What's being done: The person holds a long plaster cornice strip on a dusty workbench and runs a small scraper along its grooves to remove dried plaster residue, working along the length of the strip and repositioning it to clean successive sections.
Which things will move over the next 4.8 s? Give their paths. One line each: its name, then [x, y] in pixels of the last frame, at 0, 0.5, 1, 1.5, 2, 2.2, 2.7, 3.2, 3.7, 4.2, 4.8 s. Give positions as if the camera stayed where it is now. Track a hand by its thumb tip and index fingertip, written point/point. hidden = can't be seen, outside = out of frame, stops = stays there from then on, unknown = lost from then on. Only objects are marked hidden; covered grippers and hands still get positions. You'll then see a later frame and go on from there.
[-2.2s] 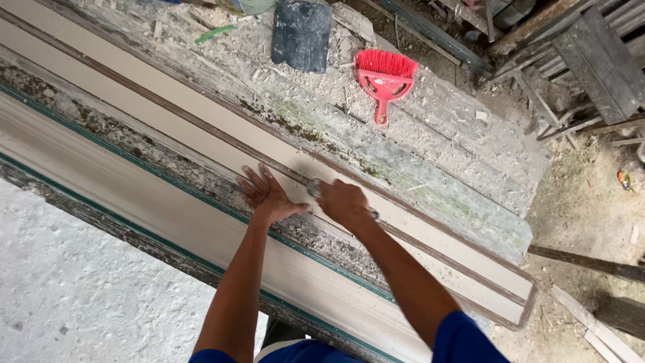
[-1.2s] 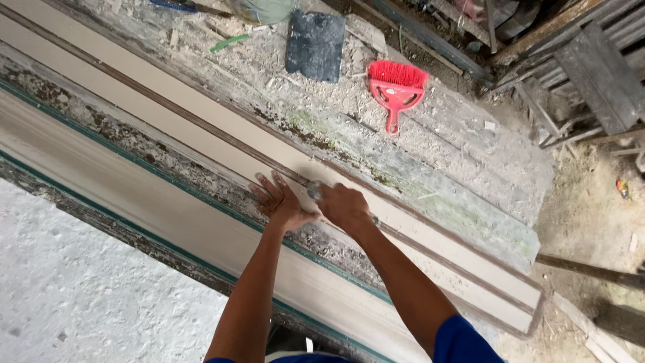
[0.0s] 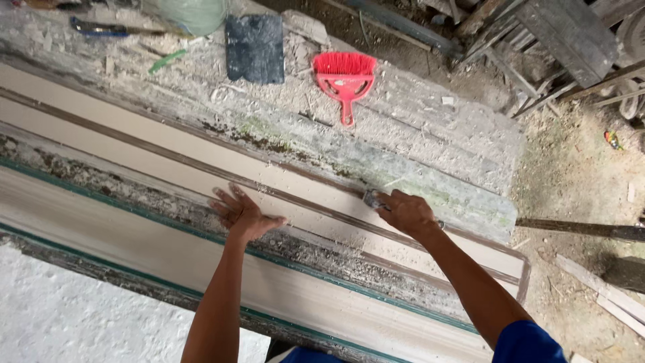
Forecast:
small metal scraper: [385, 205] [344, 187] [329, 177] [356, 184] [310, 170] [287, 158] [284, 153] [267, 139] [487, 236] [409, 274] [351, 230]
left hand: [285, 216]/[230, 186] [289, 219]/[235, 186] [296, 218]/[241, 187] [303, 216]/[247, 186] [305, 220]/[249, 188] [306, 219]/[251, 189] [309, 216]/[255, 189] [308, 217]/[252, 188] [292, 211]/[235, 179] [272, 225]/[248, 204] [301, 263]/[245, 242]
right hand: [385, 211]/[385, 194] [349, 199]/[349, 183] [326, 188]/[328, 174] [347, 191]/[347, 175] [301, 176]/[306, 165] [292, 169]/[295, 159] [286, 164]/[288, 156] [251, 143]/[271, 149] [473, 231]/[473, 230] [411, 288]/[415, 272] [350, 240]/[349, 228]

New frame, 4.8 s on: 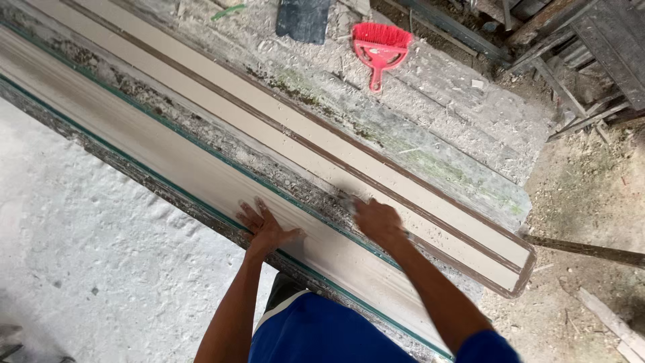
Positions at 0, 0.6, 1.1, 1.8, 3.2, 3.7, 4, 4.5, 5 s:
small metal scraper: [361, 209] [381, 218] [361, 205] [378, 223] [357, 202] [380, 217] [310, 168] [306, 168] [299, 170]
left hand: [307, 232]/[260, 203] [311, 238]/[263, 203] [315, 240]/[267, 207] [291, 210]/[248, 185] [273, 214]/[229, 182] [276, 214]/[235, 183] [277, 214]/[238, 184] [285, 213]/[249, 183] [266, 201]/[224, 173]
right hand: [358, 217]/[359, 207] [375, 222]/[373, 210] [355, 210]/[356, 200] [367, 227]/[373, 216] [350, 205]/[353, 196] [367, 218]/[370, 205] [306, 177]/[312, 171] [305, 180]/[311, 173] [292, 178]/[301, 167]

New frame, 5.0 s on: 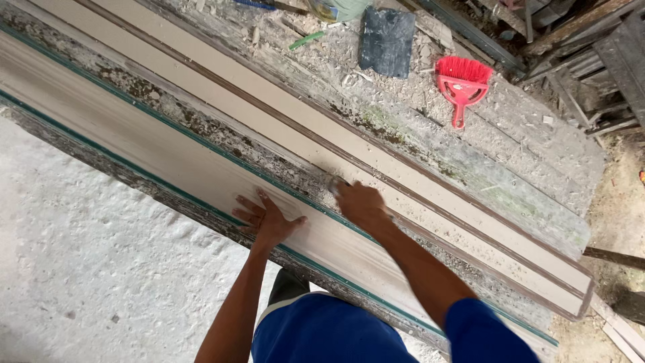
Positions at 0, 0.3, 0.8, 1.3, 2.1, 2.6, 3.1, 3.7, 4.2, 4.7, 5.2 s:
small metal scraper: [346, 191] [384, 213] [360, 199] [345, 197] [394, 226] [340, 187] [378, 218] [339, 188] [289, 154] [286, 154] [282, 149]
left hand: [307, 220]/[259, 191] [307, 224]/[263, 195] [305, 226]/[261, 197] [303, 229]/[260, 198] [301, 219]/[255, 188] [309, 222]/[262, 191] [288, 224]/[245, 192] [289, 213]/[244, 181] [287, 214]/[241, 182] [289, 217]/[245, 183] [296, 211]/[251, 171]
right hand: [340, 199]/[345, 186] [372, 213]/[372, 200] [355, 203]/[355, 191] [338, 203]/[338, 189] [390, 232]/[394, 216] [330, 191]/[334, 183] [365, 220]/[372, 206] [335, 197]/[333, 178] [284, 168]/[291, 161] [286, 163]/[290, 154] [284, 161]/[290, 156]

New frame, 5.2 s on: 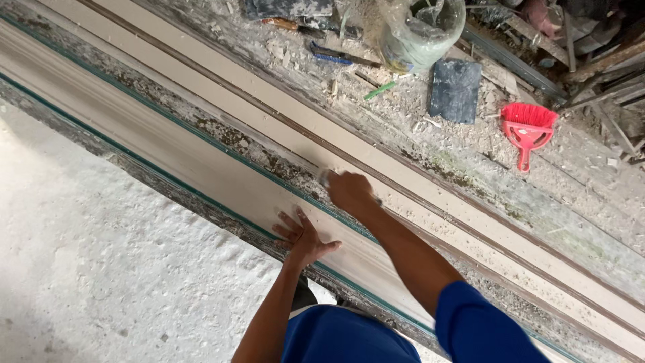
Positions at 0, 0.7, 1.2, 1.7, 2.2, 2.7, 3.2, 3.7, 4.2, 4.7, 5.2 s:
small metal scraper: [334, 182] [353, 201] [472, 290] [391, 235] [433, 275] [384, 250] [389, 245] [423, 262] outside [373, 360] outside
left hand: [344, 240]/[301, 200] [323, 242]/[279, 207] [294, 219]/[249, 191] [306, 250]/[268, 211] [303, 262]/[267, 221] [283, 253]/[248, 211] [308, 214]/[287, 177] [345, 220]/[333, 173] [337, 219]/[328, 171] [335, 219]/[340, 176] [292, 206]/[283, 205]
right hand: [336, 193]/[340, 187] [353, 210]/[352, 202] [465, 293]/[470, 281] [390, 241]/[390, 230] [431, 278]/[426, 263] [409, 247]/[412, 253] [413, 241]/[418, 251] [443, 258]/[450, 270] outside [372, 340]/[369, 343] outside

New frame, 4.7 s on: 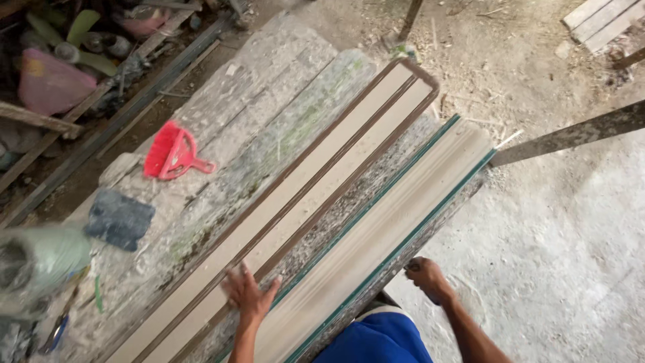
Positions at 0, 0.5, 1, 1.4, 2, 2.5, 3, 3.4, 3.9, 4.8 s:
small metal scraper: [421, 276] [442, 295] [308, 267] [329, 168] [318, 164] [269, 202] [248, 210] [287, 228] [241, 277] [231, 281]
left hand: [279, 280]/[241, 263] [258, 320]/[257, 326] [258, 338]/[222, 358] [270, 342]/outside [272, 334]/outside [274, 330]/[233, 362] [277, 327]/[238, 360] [279, 315]/[240, 347] [261, 329]/[225, 361] [258, 333]/[213, 362]
right hand: [403, 272]/[406, 273] [426, 273]/[426, 270] [312, 272]/[307, 257] [340, 172]/[321, 171] [319, 175]/[311, 165] [275, 203]/[269, 192] [255, 216]/[257, 208] [291, 237]/[280, 227] [247, 285]/[238, 276] [236, 286]/[230, 278]

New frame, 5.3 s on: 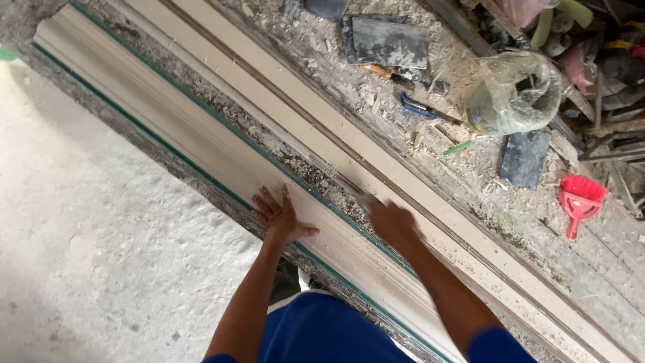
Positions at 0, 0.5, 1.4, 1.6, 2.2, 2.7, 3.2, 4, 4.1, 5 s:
small metal scraper: [373, 207] [381, 215] [351, 197] [360, 205] [336, 176] [334, 174] [317, 160] [352, 189] [343, 180] [334, 167]
left hand: [319, 233]/[281, 186] [321, 234]/[283, 187] [318, 237]/[279, 190] [319, 236]/[281, 189] [320, 236]/[280, 190] [324, 238]/[284, 190] [325, 239]/[286, 191] [336, 240]/[297, 195] stops
right hand: [369, 213]/[368, 195] [385, 222]/[372, 202] [343, 202]/[343, 185] [353, 211]/[357, 197] [336, 185]/[339, 176] [336, 185]/[335, 172] [320, 175]/[321, 166] [338, 183]/[333, 166] [335, 181]/[334, 167] [328, 169]/[323, 153]

